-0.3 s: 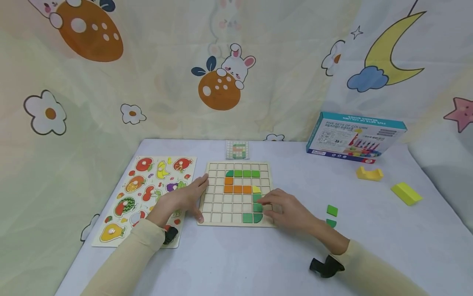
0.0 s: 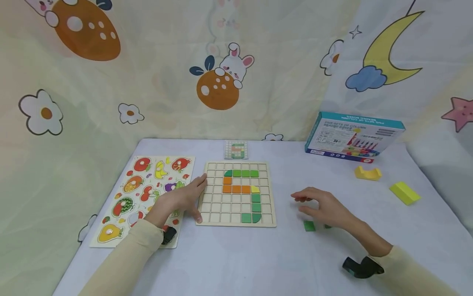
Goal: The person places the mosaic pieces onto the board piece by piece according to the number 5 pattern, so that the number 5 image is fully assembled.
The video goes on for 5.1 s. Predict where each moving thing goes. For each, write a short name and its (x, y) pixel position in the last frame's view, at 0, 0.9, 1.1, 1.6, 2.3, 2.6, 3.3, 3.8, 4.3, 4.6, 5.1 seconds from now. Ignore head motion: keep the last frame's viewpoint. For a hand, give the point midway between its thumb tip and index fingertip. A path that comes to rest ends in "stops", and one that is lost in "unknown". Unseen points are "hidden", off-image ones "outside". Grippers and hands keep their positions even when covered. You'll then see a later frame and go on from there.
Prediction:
mint green square tile: (310, 226) (304, 219) (294, 212) (246, 214) (235, 218) stops
dark green rounded corner tile: (328, 225) (328, 225) (328, 225) (328, 225) (328, 225) (328, 225) (330, 224) (330, 226) (297, 209) (259, 207) (229, 215)
right hand: (297, 205) (304, 217) (295, 211) (244, 215) (234, 220) (244, 215) (328, 228) (330, 229) (298, 209) (259, 208) (225, 217)

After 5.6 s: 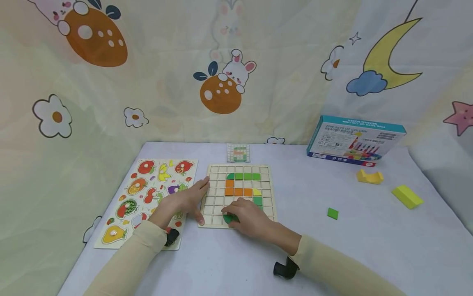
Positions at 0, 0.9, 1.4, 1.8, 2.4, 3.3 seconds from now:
bright green square tile: (333, 214) (333, 214) (333, 214) (334, 212) (289, 199) (228, 208)
right hand: (226, 221) (269, 207) (324, 210) (330, 212) (285, 200) (221, 210)

